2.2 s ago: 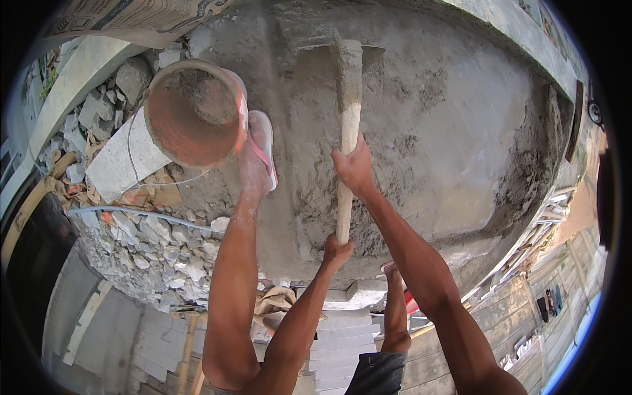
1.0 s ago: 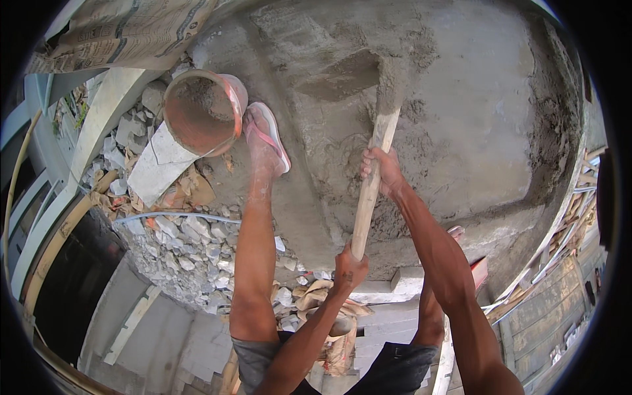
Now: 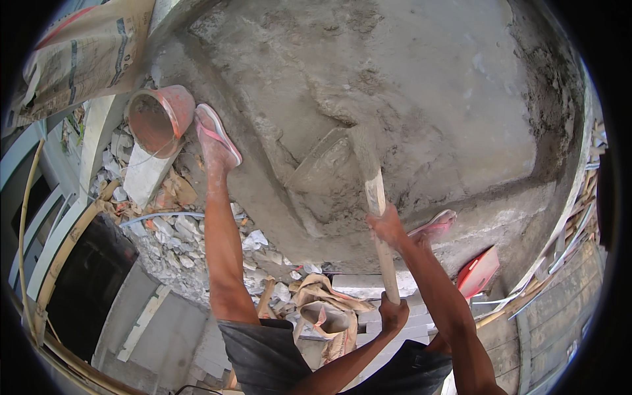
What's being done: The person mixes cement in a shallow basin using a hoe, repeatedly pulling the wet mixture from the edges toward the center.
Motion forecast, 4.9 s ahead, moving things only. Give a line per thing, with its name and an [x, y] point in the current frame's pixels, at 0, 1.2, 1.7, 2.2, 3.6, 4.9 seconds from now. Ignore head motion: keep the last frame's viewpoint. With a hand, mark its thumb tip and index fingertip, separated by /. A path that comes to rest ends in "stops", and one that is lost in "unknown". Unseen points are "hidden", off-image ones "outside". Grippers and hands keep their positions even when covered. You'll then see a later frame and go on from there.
wooden-handled hoe: [375, 193] [356, 114] [399, 231] [310, 124] [349, 224] [539, 95]
left hand: [398, 300]/[390, 293] [363, 234]/[353, 224] [358, 317]/[352, 307] [319, 245]/[314, 238] [355, 325]/[352, 324] [486, 109]/[480, 105]
right hand: [366, 216]/[369, 210] [343, 125]/[347, 126] [380, 240]/[381, 242] [295, 142]/[303, 135] [336, 248]/[346, 237] [530, 151]/[528, 141]

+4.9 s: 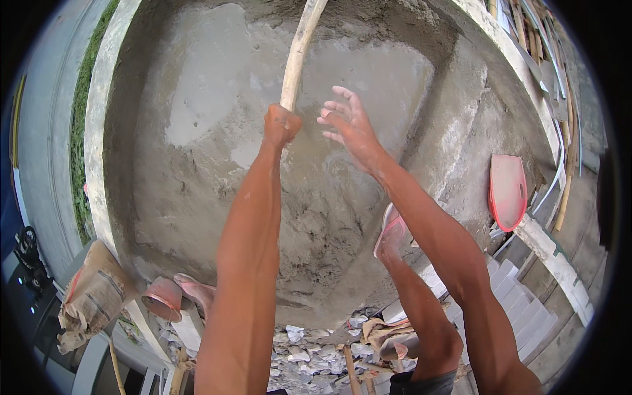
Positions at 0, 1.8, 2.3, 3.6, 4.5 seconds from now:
wooden-handled hoe: [307, 28] [370, 69] [379, 13] [447, 13] [359, 214]
left hand: [289, 117]/[286, 119] [332, 220]/[328, 211] [362, 135]/[356, 135] [410, 120]/[403, 116] [318, 309]/[313, 304]
right hand: [318, 108]/[332, 87] [348, 75]/[362, 69] [364, 23]/[380, 23] [432, 12]/[442, 17] [341, 217]/[353, 210]

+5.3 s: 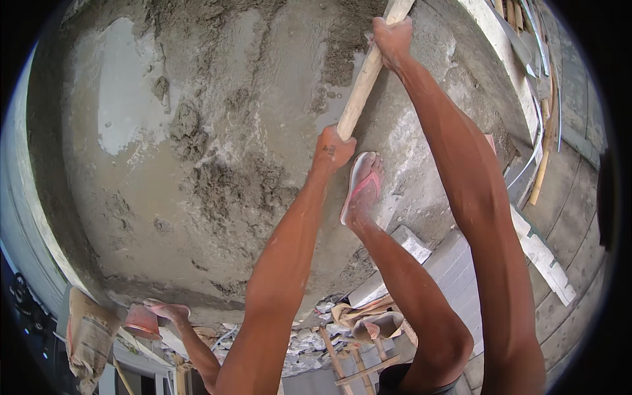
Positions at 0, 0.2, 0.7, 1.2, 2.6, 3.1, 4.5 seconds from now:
wooden-handled hoe: [394, 16] [401, 34] [323, 180] [303, 261] [288, 13] [281, 238] outside
left hand: [354, 143]/[347, 138] [353, 177]/[344, 173] [272, 300]/[265, 290] [269, 333]/[267, 327] [279, 199]/[272, 201] [273, 331]/[271, 330] [260, 138]/[254, 137]
right hand: [376, 20]/[387, 22] [374, 43]/[381, 46] [297, 192]/[305, 189] [275, 276]/[283, 269] [265, 36]/[275, 40] [258, 255]/[265, 247] outside

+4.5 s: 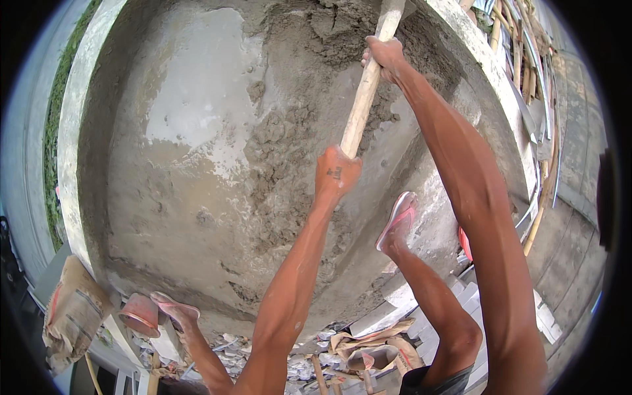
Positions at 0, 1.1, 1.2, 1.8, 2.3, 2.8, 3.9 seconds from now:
wooden-handled hoe: [386, 28] [377, 225] [412, 148] [401, 53] [387, 155] [308, 311] [330, 102]
left hand: [354, 161]/[342, 160] [326, 311]/[323, 304] [344, 255]/[340, 247] [352, 149]/[347, 144] [330, 274]/[325, 266] [279, 374]/[275, 369] [293, 222]/[283, 214]
right hand: [364, 40]/[370, 43] [356, 238]/[358, 236] [386, 159]/[388, 157] [387, 50]/[395, 52] [366, 164]/[374, 161] [288, 319]/[290, 320] [313, 108]/[325, 112]

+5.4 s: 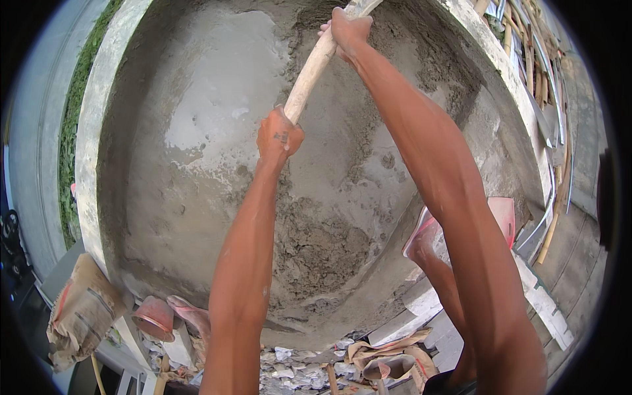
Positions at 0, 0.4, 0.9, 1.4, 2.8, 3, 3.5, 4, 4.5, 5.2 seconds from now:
wooden-handled hoe: [355, 10] [359, 71] [349, 217] [345, 327] [351, 287] [339, 324] [347, 77] [311, 60] [320, 191] [342, 323]
left hand: [300, 128]/[294, 120] [326, 188]/[317, 181] [308, 320]/[301, 312] [318, 391]/[311, 385] [319, 372]/[312, 367] [310, 394]/[304, 390] [305, 221]/[293, 206] [283, 174]/[278, 173] [304, 303]/[296, 298] [334, 385]/[328, 380]
right hand: [340, 13]/[355, 16] [340, 79]/[352, 83] [330, 224]/[341, 224] [330, 334]/[334, 331] [335, 296]/[341, 295] [322, 335]/[332, 326] [323, 93]/[341, 91] [296, 101]/[324, 76] [297, 206]/[313, 202] [317, 339]/[324, 332]

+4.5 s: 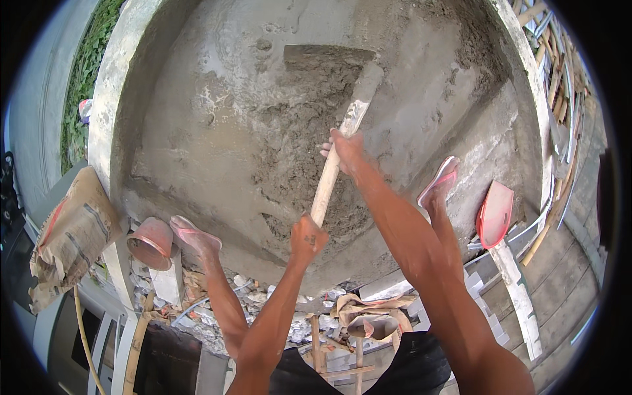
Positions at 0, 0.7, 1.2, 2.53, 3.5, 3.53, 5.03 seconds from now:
wooden-handled hoe: [353, 118] [351, 256] [272, 43] [447, 131] [301, 314] [302, 311] [429, 5]
left hand: [319, 228]/[310, 223] [332, 328]/[326, 322] [289, 164]/[282, 160] [411, 255]/[406, 252] [208, 318]/[206, 307] [209, 321]/[208, 310] [385, 75]/[376, 68]
right hand: [328, 128]/[340, 130] [328, 268]/[335, 261] [266, 63]/[272, 66] [425, 145]/[439, 143] [275, 304]/[276, 300] [278, 303]/[278, 299] [405, 6]/[408, 13]

